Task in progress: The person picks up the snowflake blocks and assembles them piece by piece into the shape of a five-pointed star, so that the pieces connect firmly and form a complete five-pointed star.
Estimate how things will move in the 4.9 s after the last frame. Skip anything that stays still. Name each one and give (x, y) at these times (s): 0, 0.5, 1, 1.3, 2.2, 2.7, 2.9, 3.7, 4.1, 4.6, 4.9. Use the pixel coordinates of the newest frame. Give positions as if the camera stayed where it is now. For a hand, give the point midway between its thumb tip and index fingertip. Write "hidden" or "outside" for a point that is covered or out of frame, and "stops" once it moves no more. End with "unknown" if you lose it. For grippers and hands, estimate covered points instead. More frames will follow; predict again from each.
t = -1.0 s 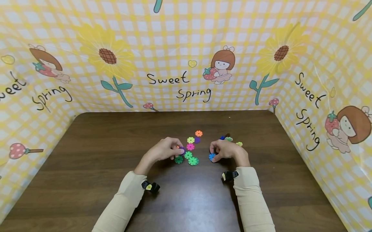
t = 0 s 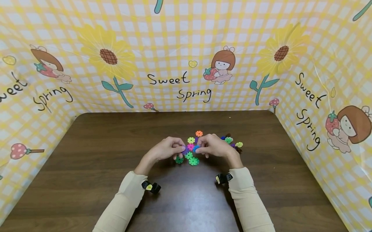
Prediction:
blue snowflake block: (197, 148) (193, 147) (190, 146) (189, 144) (189, 144) (187, 145) (187, 146) (187, 149) stops
pink snowflake block: (191, 147) (191, 147) (191, 147) (191, 147) (191, 147) (191, 147) (191, 147) (198, 151) (196, 149) (190, 144) (189, 145)
right hand: (191, 151) (187, 149) (187, 147) (186, 145) (185, 145) (181, 144) (182, 145) (190, 154) (188, 151) (183, 144) (182, 144)

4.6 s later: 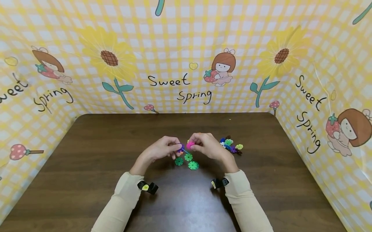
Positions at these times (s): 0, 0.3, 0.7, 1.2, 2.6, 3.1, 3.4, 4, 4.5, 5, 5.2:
purple snowflake block: (182, 148) (183, 148) (182, 149) (182, 148) (201, 143) (216, 146) (221, 147) stops
blue snowflake block: (184, 151) (185, 151) (185, 151) (185, 151) (206, 145) (217, 148) (223, 148) hidden hidden hidden hidden
pink snowflake block: (190, 146) (189, 147) (187, 146) (187, 146) (206, 140) (217, 143) (222, 143) (226, 144) stops
left hand: (175, 148) (176, 148) (176, 148) (176, 148) (172, 146) (173, 149) (173, 151) (173, 153) (172, 155) (171, 151) (172, 149)
right hand: (183, 146) (182, 146) (182, 147) (181, 148) (199, 141) (210, 144) (215, 143) (219, 138) (190, 148) (182, 158) (183, 156)

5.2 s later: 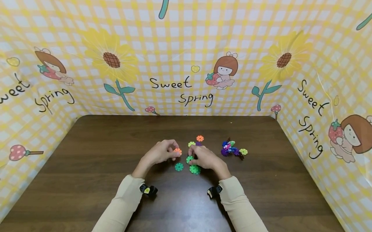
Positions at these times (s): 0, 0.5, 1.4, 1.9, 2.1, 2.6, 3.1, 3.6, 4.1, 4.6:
light green snowflake block: (189, 160) (189, 153) (188, 152) (186, 151) (186, 149) (183, 144) stops
dark green snowflake block: (179, 167) (179, 167) (179, 167) (179, 167) (179, 167) (183, 167) (188, 155) (187, 150) stops
right hand: (183, 159) (182, 153) (181, 154) (176, 158) (175, 162) (176, 166) (181, 154) (182, 151) stops

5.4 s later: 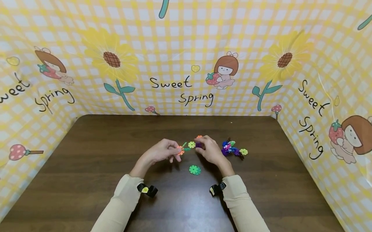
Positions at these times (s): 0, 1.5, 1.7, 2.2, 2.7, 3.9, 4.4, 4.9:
dark green snowflake block: (187, 150) (186, 153) (186, 150) (185, 154) (186, 154) (185, 158) (184, 159) (181, 154)
purple snowflake block: (199, 145) (202, 150) (195, 146) (192, 145) (192, 145) (190, 150) (188, 150) (185, 146)
right hand: (189, 144) (194, 148) (189, 144) (186, 143) (186, 143) (198, 141) (217, 145) (218, 151)

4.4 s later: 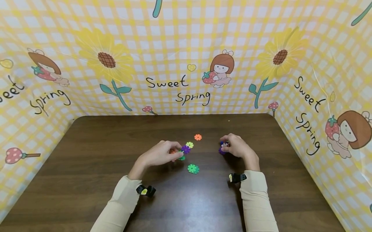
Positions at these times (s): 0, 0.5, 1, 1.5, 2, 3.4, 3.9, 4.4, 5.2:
purple snowflake block: (221, 151) (221, 151) (218, 142) (201, 136) (194, 136) (191, 137) (191, 136) (190, 137) (186, 135)
blue snowflake block: hidden hidden hidden (198, 141) (190, 141) (188, 142) (188, 141) (186, 142) (183, 139)
pink snowflake block: hidden hidden hidden hidden (194, 142) (192, 143) (192, 143) (191, 144) (186, 142)
dark green snowflake block: (182, 158) (179, 154) (180, 153) (180, 153) (180, 155) hidden hidden hidden (172, 154)
left hand: (177, 153) (174, 147) (176, 147) (177, 147) (176, 149) (176, 148) (177, 148) (176, 149) (177, 142)
right hand: (214, 144) (216, 150) (211, 142) (196, 135) (190, 135) (187, 137) (187, 136) (185, 137) (182, 150)

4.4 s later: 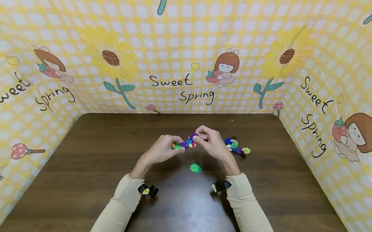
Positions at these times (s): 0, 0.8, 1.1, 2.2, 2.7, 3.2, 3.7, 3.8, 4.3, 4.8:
purple snowflake block: (193, 137) (189, 135) (184, 132) (179, 133) (180, 133) (179, 134) (178, 139) (178, 139) (179, 143) (175, 144)
blue snowflake block: (189, 142) (186, 139) (183, 136) (180, 137) (181, 139) hidden hidden hidden hidden hidden
pink snowflake block: (194, 144) (189, 141) (187, 138) (184, 136) (185, 137) (184, 138) (185, 141) (186, 142) (187, 146) (182, 145)
orange snowflake block: (173, 145) hidden hidden (171, 152) (172, 153) (176, 155) (184, 161) stops
light green snowflake block: (177, 147) hidden hidden (175, 149) (177, 150) (180, 151) (185, 155) (186, 156) (186, 160) (185, 158)
dark green snowflake block: hidden (174, 153) (175, 151) (178, 151) (180, 152) (183, 153) (190, 156) (191, 157) (190, 161) (188, 158)
purple snowflake block: (184, 145) hidden hidden (181, 144) (183, 144) (184, 145) (186, 148) (186, 149) (186, 153) (184, 153)
light green snowflake block: (195, 168) (195, 168) (194, 168) (192, 145) (192, 141) (193, 140) (192, 142) (192, 143) (193, 144) (188, 143)
left hand: (178, 148) (180, 141) (178, 139) (177, 136) (177, 137) (177, 138) (179, 140) (180, 141) (181, 145) (180, 146)
right hand: (188, 137) (185, 149) (184, 165) (185, 146) (186, 143) (186, 142) (186, 144) (186, 145) (186, 148) (183, 147)

